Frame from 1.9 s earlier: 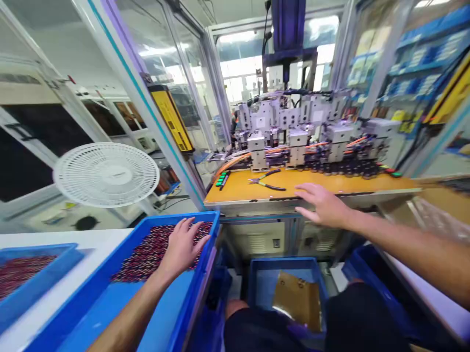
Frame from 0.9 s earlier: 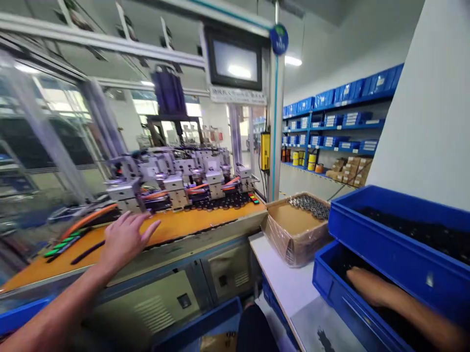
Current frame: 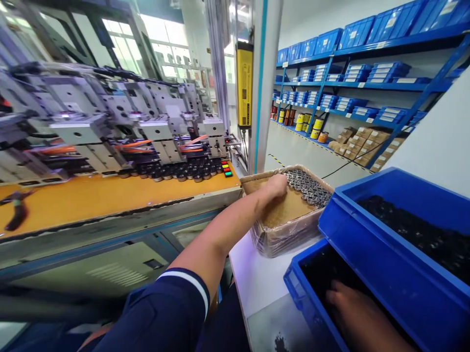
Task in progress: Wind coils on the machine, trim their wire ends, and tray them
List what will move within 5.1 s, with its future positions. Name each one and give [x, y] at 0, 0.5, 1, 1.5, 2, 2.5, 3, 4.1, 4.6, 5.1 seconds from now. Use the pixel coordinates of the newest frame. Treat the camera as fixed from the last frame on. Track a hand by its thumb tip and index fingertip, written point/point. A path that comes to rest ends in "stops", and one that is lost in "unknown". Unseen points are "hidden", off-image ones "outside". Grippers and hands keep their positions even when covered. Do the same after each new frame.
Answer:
silver metal stator core: hidden [225, 303] outside outside outside outside outside outside outside outside
left hand: [295, 187]/[292, 182] [225, 329]/[234, 294] outside outside outside outside outside outside outside outside
right hand: [345, 306]/[327, 308] [336, 284]/[329, 278] outside outside outside outside outside outside outside outside

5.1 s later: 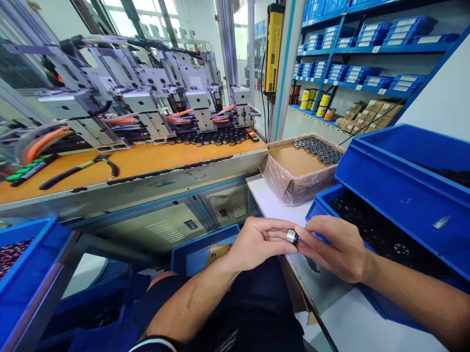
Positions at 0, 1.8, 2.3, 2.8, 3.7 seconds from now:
silver metal stator core: [291, 237] [278, 234] [264, 230] [273, 229] [282, 239]
black plastic end cap: [296, 239] [273, 232] [268, 230] hidden hidden
left hand: [300, 254]/[298, 229] [286, 249]/[287, 228] [275, 243]/[276, 224] [280, 245]/[279, 222] [291, 256]/[288, 230]

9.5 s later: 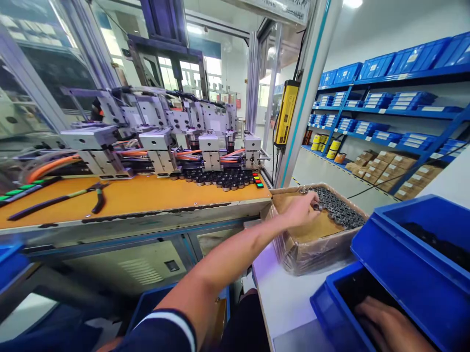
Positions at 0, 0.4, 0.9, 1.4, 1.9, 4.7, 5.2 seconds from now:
silver metal stator core: hidden [246, 331] outside outside outside outside outside
black plastic end cap: hidden [312, 309] outside outside outside outside outside
left hand: [317, 216]/[317, 205] outside/[255, 321] outside outside outside outside/[247, 347] outside
right hand: [360, 313]/[353, 313] [323, 325]/[317, 319] outside outside outside unknown

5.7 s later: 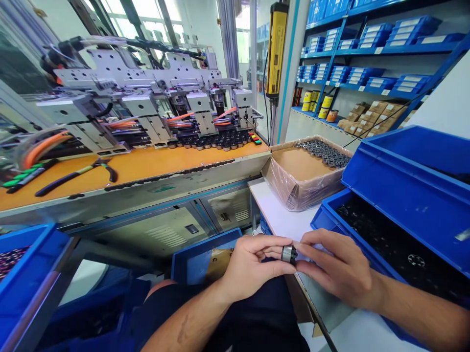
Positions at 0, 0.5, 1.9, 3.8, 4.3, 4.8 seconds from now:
left hand: [298, 276]/[293, 243] [296, 278]/[294, 249] [288, 255]/[294, 235] [300, 151]/[297, 147] [305, 147]/[301, 144] [294, 198]/[294, 191]
right hand: [301, 261]/[297, 250] [300, 267]/[296, 256] [298, 259]/[292, 248] [363, 233]/[349, 237] unknown

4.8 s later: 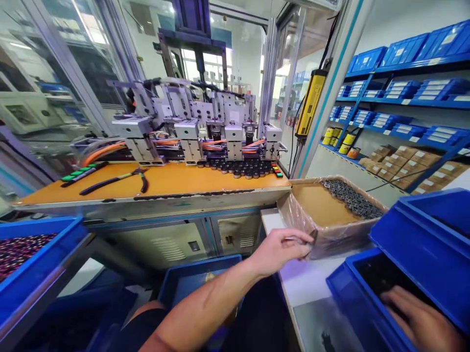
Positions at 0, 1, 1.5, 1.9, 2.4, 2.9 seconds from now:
silver metal stator core: [309, 245] [292, 339] [296, 344] stops
black plastic end cap: hidden [300, 345] [304, 349] stops
left hand: [315, 252]/[315, 242] outside/[302, 325] outside/[307, 328] stops
right hand: [386, 301]/[382, 299] outside/[303, 339] outside/[306, 340] outside/[308, 338] outside/[308, 345] outside/[306, 344]

